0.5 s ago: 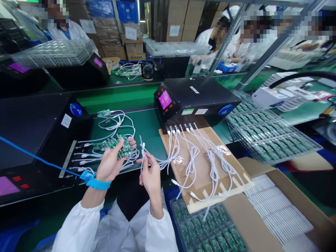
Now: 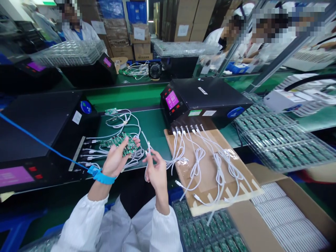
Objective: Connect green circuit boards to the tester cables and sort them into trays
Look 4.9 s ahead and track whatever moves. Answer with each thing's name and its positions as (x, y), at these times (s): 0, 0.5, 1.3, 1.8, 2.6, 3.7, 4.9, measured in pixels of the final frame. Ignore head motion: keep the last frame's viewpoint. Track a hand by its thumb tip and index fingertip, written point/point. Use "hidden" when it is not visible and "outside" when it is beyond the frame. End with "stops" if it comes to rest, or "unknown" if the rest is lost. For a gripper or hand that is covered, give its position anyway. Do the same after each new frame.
stack of green circuit boards: (125, 143) (128, 143) (126, 144) (127, 144) (133, 155) (132, 154) (130, 154)
white tester cable: (169, 162) (169, 162) (169, 163) (168, 163) (171, 161) (172, 162) (152, 164)
thin white stick: (145, 139) (149, 140) (142, 148) (142, 149) (150, 146) (148, 149) hidden
left hand: (129, 136)/(134, 137) (135, 136)/(136, 136) (137, 139)/(135, 136) (141, 141)/(134, 133) (144, 145)/(146, 149) (144, 148)/(144, 153) (144, 150)/(143, 148)
right hand: (148, 152)/(147, 151) (144, 152)/(143, 153) (143, 155)/(140, 155) (143, 155)/(140, 155) (147, 145)/(145, 142) (147, 152)/(142, 148) (162, 152)/(157, 146)

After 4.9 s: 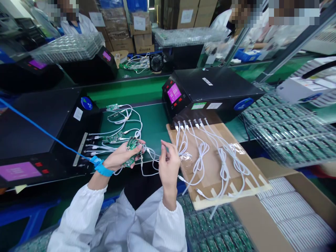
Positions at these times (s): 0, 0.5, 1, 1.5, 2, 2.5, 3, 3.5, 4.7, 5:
stack of green circuit boards: (131, 150) (129, 146) (144, 125) (144, 122) (144, 123) (145, 125) (145, 127) (142, 125) (158, 135) (158, 136)
green circuit board: (141, 150) (139, 148) (145, 137) (152, 134) stops
green circuit board: hidden hidden hidden hidden (150, 133) (151, 134) (152, 134) (151, 132) (165, 138) (165, 139)
white tester cable: (153, 160) (150, 159) (150, 167) (149, 174) stops
white tester cable: hidden (178, 154) (178, 153) (178, 154) (177, 155) (177, 154) (178, 155) (179, 154) (156, 167) (156, 168)
thin white stick: hidden hidden (162, 138) hidden hidden hidden hidden hidden (174, 135) (173, 134)
left hand: (144, 145)/(144, 144) (143, 139)/(142, 137) (161, 124)/(152, 126) (153, 120)/(149, 120) (154, 121)/(152, 120) (154, 121)/(151, 119) (156, 124)/(153, 120) (150, 117)/(148, 116) (168, 128)/(167, 125) (168, 130)/(168, 127)
right hand: (163, 147)/(158, 142) (152, 154)/(151, 153) (163, 144)/(163, 143) (157, 144)/(155, 144) (155, 146)/(152, 146) (157, 146)/(154, 147) (158, 146)/(155, 148) (162, 145)/(158, 143) (171, 136)/(168, 133) (169, 136)/(166, 133)

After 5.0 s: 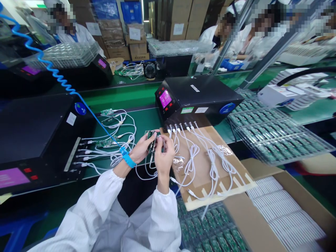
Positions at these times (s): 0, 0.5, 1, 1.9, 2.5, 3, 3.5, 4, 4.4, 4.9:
stack of green circuit boards: (150, 139) (148, 135) (129, 138) (147, 152) (156, 160) (157, 160) (158, 161) (159, 162) (164, 161) (161, 166)
green circuit board: hidden hidden hidden hidden hidden (166, 164) (168, 164) (173, 165) (174, 168) (174, 173)
left hand: (159, 133)/(160, 131) (155, 128)/(155, 125) (130, 125)/(133, 125) (150, 143)/(156, 142) (160, 153)/(162, 147) (164, 153)/(164, 148) (165, 152)/(164, 148) (168, 157)/(166, 153) (171, 159)/(171, 156) (170, 162)/(170, 158)
right hand: (160, 139)/(158, 136) (161, 137)/(160, 134) (158, 136)/(158, 132) (185, 187)/(173, 178) (184, 191)/(176, 180) (178, 184)/(173, 177) (179, 183)/(173, 175) (183, 181)/(177, 173) (184, 184)/(179, 178) unknown

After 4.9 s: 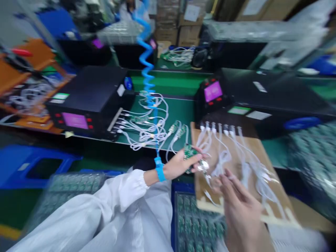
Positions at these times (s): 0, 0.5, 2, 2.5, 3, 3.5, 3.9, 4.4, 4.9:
stack of green circuit boards: (190, 155) (190, 158) (194, 162) (191, 164) (182, 166) (180, 174) (221, 175) (223, 173) (219, 171)
green circuit board: (203, 167) (203, 171) (204, 171) (201, 169) (194, 174) stops
white bundled tester cable: (246, 175) (246, 175) (246, 175) (246, 175) (246, 175) (257, 182) stops
thin white stick: hidden hidden hidden hidden hidden (243, 228) (237, 221) (233, 218) (233, 216)
left hand: (204, 155)/(200, 152) (205, 159)/(204, 157) (211, 164)/(208, 161) (204, 164)/(202, 163) (196, 169)/(192, 165) (193, 173)/(188, 169) (230, 169)/(230, 163) (231, 166)/(228, 159) (226, 163)/(224, 156)

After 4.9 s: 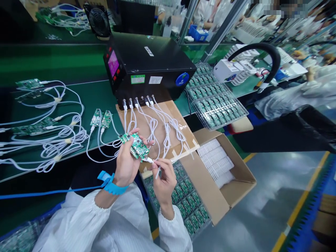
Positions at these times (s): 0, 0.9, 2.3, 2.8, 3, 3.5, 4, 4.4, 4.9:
stack of green circuit boards: (135, 146) (135, 144) (145, 156) (146, 152) (149, 153) (142, 153) (139, 148) (157, 152) (160, 152)
green circuit board: (141, 150) (145, 146) (153, 156) (158, 159) (161, 161) (152, 161) (153, 164) (155, 166) (155, 166)
white bundled tester cable: (167, 137) (167, 139) (164, 135) (160, 135) (161, 136) (163, 138) (167, 137) (168, 130) (168, 130)
thin white stick: (158, 172) (164, 167) (160, 150) hidden hidden hidden hidden hidden hidden
left hand: (136, 136)/(138, 129) (139, 139)/(141, 131) (149, 147)/(158, 145) (151, 154)/(165, 149) (154, 154)/(164, 156) (147, 147)/(155, 149) (148, 145)/(151, 141) (165, 155)/(158, 145) (168, 153)/(161, 147)
right hand: (154, 165)/(152, 162) (159, 163)/(159, 160) (159, 152)/(154, 147) (156, 156)/(157, 150) unknown

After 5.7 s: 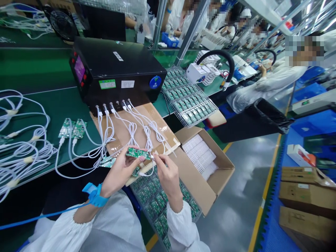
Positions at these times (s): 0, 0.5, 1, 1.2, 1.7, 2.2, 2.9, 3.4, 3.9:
stack of green circuit boards: (139, 154) (142, 151) (152, 148) (153, 148) (153, 150) (153, 150) (155, 148) (156, 151) (154, 145)
white bundled tester cable: (159, 135) (158, 135) (157, 129) (156, 129) (155, 130) (154, 128) (152, 128) (153, 129) (159, 135)
left hand: (146, 156)/(141, 151) (153, 153)/(148, 149) (147, 142)/(154, 143) (150, 145)/(154, 145) (152, 146)/(155, 147) (154, 146)/(155, 149) (152, 144)/(154, 146) (155, 144)/(155, 147) (155, 139)/(157, 142)
right hand: (159, 162)/(151, 154) (173, 154)/(176, 150) (160, 139)/(156, 135) (153, 142)/(152, 139) (154, 144)/(152, 142) (155, 144)/(152, 143) (158, 145)/(156, 143) (158, 145)/(156, 145) (161, 156)/(159, 153)

